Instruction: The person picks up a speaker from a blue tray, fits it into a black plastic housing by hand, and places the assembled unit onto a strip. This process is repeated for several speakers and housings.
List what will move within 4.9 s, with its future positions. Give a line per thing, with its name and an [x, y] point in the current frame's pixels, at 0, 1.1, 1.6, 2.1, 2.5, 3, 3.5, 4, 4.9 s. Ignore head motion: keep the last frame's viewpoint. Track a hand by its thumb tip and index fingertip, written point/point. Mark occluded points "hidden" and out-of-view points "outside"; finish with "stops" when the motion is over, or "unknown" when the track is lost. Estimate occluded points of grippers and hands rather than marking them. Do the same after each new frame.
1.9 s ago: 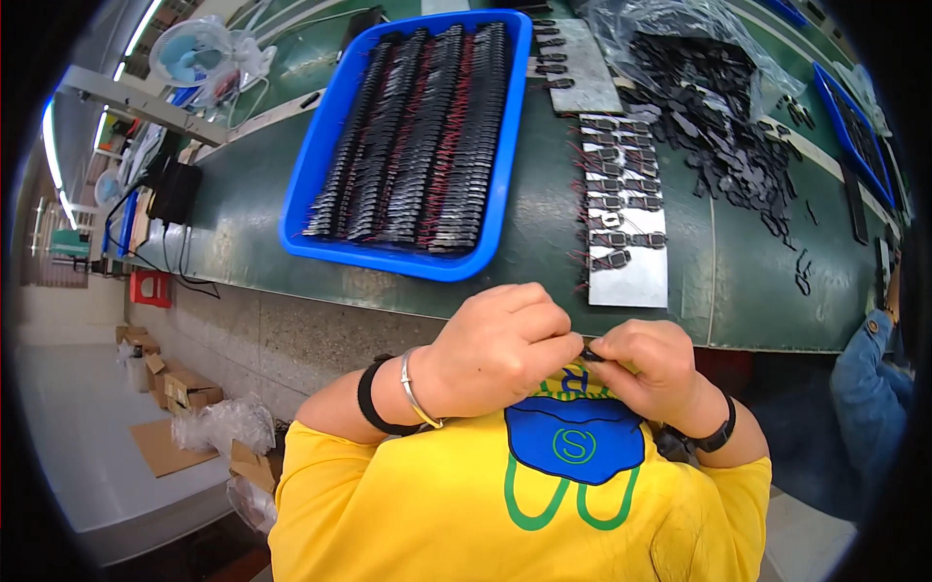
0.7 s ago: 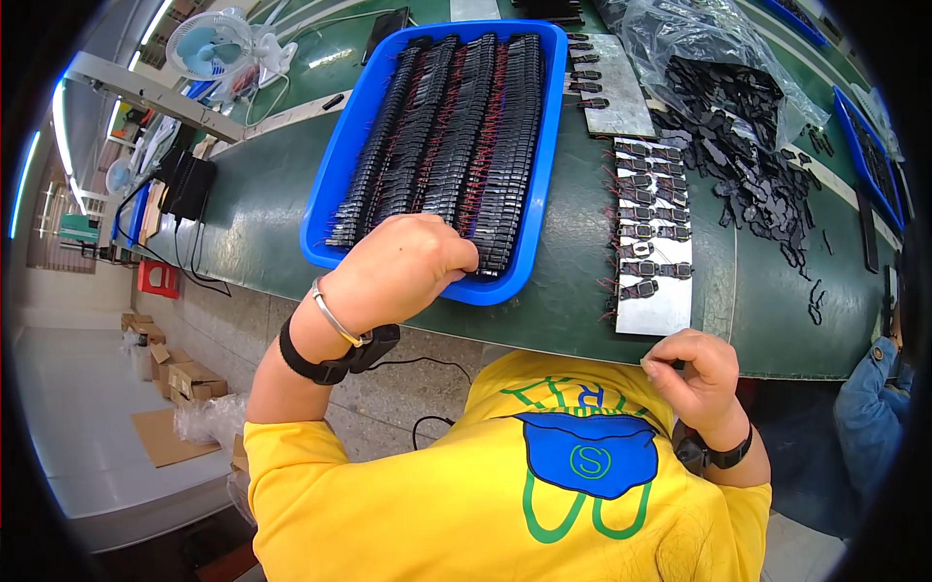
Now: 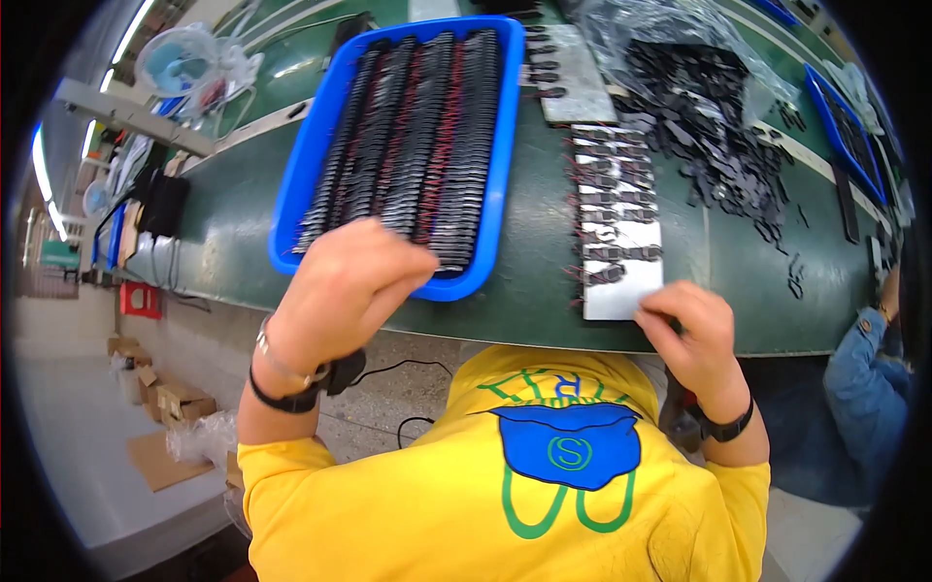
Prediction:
small black wired speaker: [606, 275] [609, 332] [617, 337] [616, 331] [615, 324] [610, 324] [609, 332] [575, 342] [591, 345]
black plastic housing cover: hidden hidden hidden hidden hidden hidden hidden [790, 273] [731, 279]
left hand: [424, 295]/[428, 281] [589, 322]/[589, 270] [600, 329]/[604, 314] [600, 342]/[617, 336] [593, 331]/[602, 314] [597, 315]/[603, 304] [591, 314]/[592, 323] [555, 313]/[558, 321] [572, 317]/[576, 325]
right hand: [641, 316]/[645, 305] [615, 343]/[628, 318] [616, 355]/[631, 324] [619, 348]/[630, 328] [626, 349]/[637, 331] [630, 354]/[631, 329] [624, 355]/[634, 338] [785, 279]/[791, 266] [729, 297]/[737, 276]

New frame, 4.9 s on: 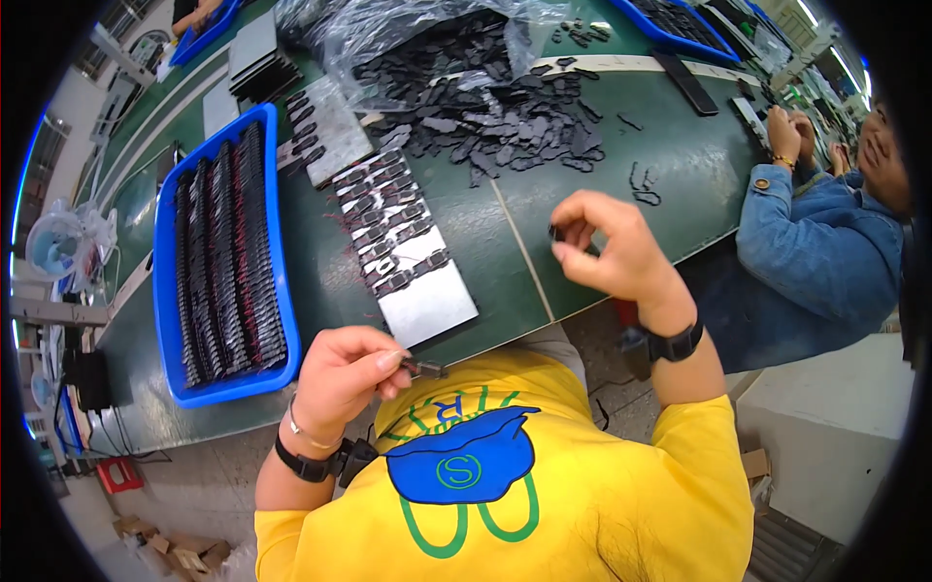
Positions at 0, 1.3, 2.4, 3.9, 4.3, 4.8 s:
small black wired speaker: [424, 368] [434, 349] [441, 349] [428, 368] [427, 367] [416, 363]
black plastic housing cover: [556, 234] [441, 344] [448, 345] [428, 367] [427, 366] [415, 362]
left hand: [389, 353]/[401, 357] [411, 337]/[424, 337] [413, 342]/[429, 342] [415, 379]/[407, 366] [420, 379]/[413, 363] [407, 371]/[396, 357]
right hand: [563, 252]/[561, 228] [464, 358]/[455, 339] [468, 359]/[459, 340] [443, 378]/[442, 357] [438, 374]/[439, 353] [432, 376]/[420, 350]

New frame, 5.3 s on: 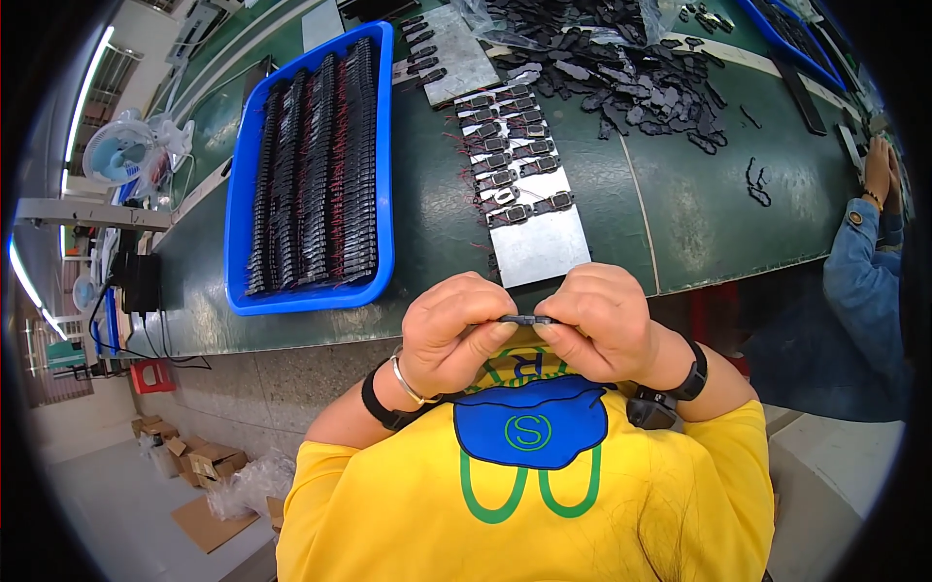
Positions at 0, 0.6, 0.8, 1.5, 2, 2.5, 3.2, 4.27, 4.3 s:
small black wired speaker: [526, 320] [508, 320] [510, 322] [504, 356] [354, 283] [357, 283] [359, 281] [351, 283] [351, 283]
small black wired speaker: [552, 202] [552, 202] [552, 202] [552, 202] [552, 202] [552, 202] [552, 202] [567, 213] [568, 223]
black plastic housing cover: [526, 319] [508, 320] [510, 322] [504, 356] [354, 283] [357, 283] [359, 281] [351, 283] [351, 283]
left hand: [512, 325]/[510, 311] [493, 334]/[484, 313] [489, 338]/[476, 303] [479, 363]/[489, 355] [342, 293]/[338, 286] [339, 292]/[343, 284] [327, 308]/[349, 282] [496, 328]/[508, 311] [506, 320]/[516, 302]
right hand: [539, 331]/[545, 313] [525, 335]/[526, 306] [531, 335]/[533, 312] [521, 361]/[518, 349] [530, 344]/[533, 328] [540, 320]/[544, 313] [547, 316]/[552, 309] [584, 231]/[585, 205] [586, 238]/[587, 211]

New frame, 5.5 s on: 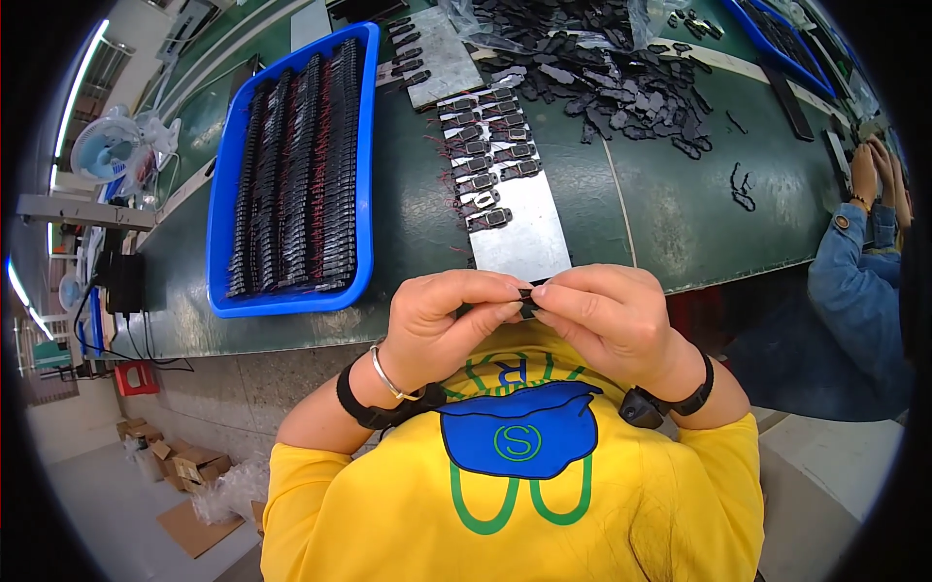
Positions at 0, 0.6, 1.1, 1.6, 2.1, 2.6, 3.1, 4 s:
small black wired speaker: [530, 297] [537, 285] [546, 292] [525, 290] [518, 324] [511, 324] [503, 324] [516, 291]
black plastic housing cover: hidden hidden hidden hidden hidden hidden [688, 192] [679, 174]
left hand: [503, 308]/[514, 293] [513, 284]/[524, 275] [513, 283]/[523, 282] [504, 286]/[512, 287] [488, 303]/[492, 307] unknown
right hand: [549, 312]/[543, 294] [563, 304]/[553, 287] [557, 300]/[562, 276] [552, 298]/[551, 283] [602, 297]/[616, 263] [728, 179]/[742, 179] [696, 202]/[700, 183] [686, 185]/[694, 171]

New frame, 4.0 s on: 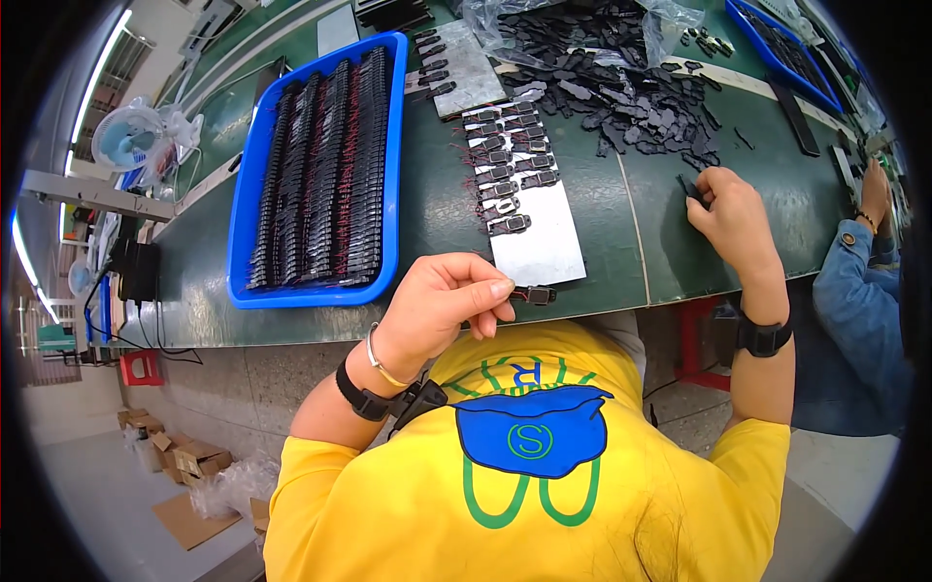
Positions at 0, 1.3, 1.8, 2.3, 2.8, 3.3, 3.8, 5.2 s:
small black wired speaker: [534, 294] [522, 286] [530, 301] [541, 333] [536, 312] [538, 305] [538, 303] [532, 324]
black plastic housing cover: [690, 189] [685, 183] [576, 279] [534, 311] [582, 288] [545, 297] [545, 299] [532, 323]
left hand: [500, 283]/[506, 288] [493, 278]/[498, 285] [496, 292]/[505, 294] [509, 324]/[519, 318] [510, 307]/[515, 306] [513, 289]/[524, 295] [515, 288]/[527, 297] [510, 335]/[508, 320]
right hand: [697, 200]/[705, 187] [691, 197]/[695, 184] [597, 285]/[596, 273] [556, 323]/[552, 307] [585, 309]/[593, 280] [560, 318]/[561, 297] [558, 317]/[559, 296] [541, 340]/[550, 316]

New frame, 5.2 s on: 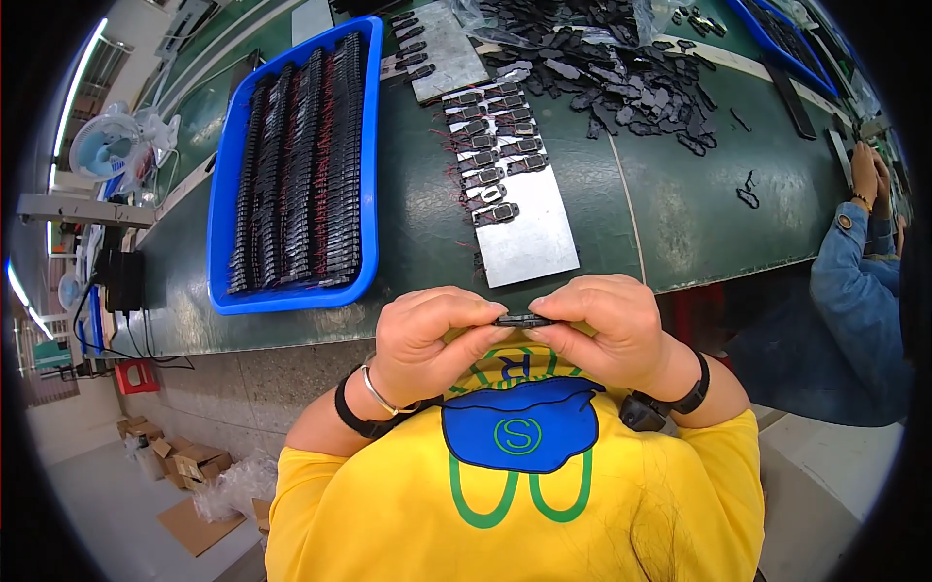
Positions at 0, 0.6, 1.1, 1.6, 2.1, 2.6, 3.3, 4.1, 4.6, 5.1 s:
small black wired speaker: [521, 320] [523, 336] [514, 338] [521, 337] [517, 335] [511, 336] [514, 337] [523, 340] [504, 338] [493, 340]
black plastic housing cover: [521, 319] [523, 336] [514, 338] [521, 337] [517, 335] [511, 336] [514, 337] [523, 340] [504, 338] [493, 340]
left hand: [499, 332]/[496, 317] [504, 346]/[507, 332] [502, 350]/[507, 328] [503, 351]/[502, 335] [502, 354]/[501, 332] [501, 354]/[497, 327] [498, 352]/[495, 337] [493, 351]/[510, 325] [489, 350]/[499, 317] [486, 360]/[493, 324]
right hand: [532, 336]/[541, 311] [533, 347]/[542, 330] [528, 343]/[535, 331] [524, 346]/[524, 326] [528, 346]/[528, 325] [525, 350]/[530, 328] [528, 345]/[537, 331] [527, 348]/[533, 332] [524, 350]/[524, 332] [508, 352]/[507, 331]

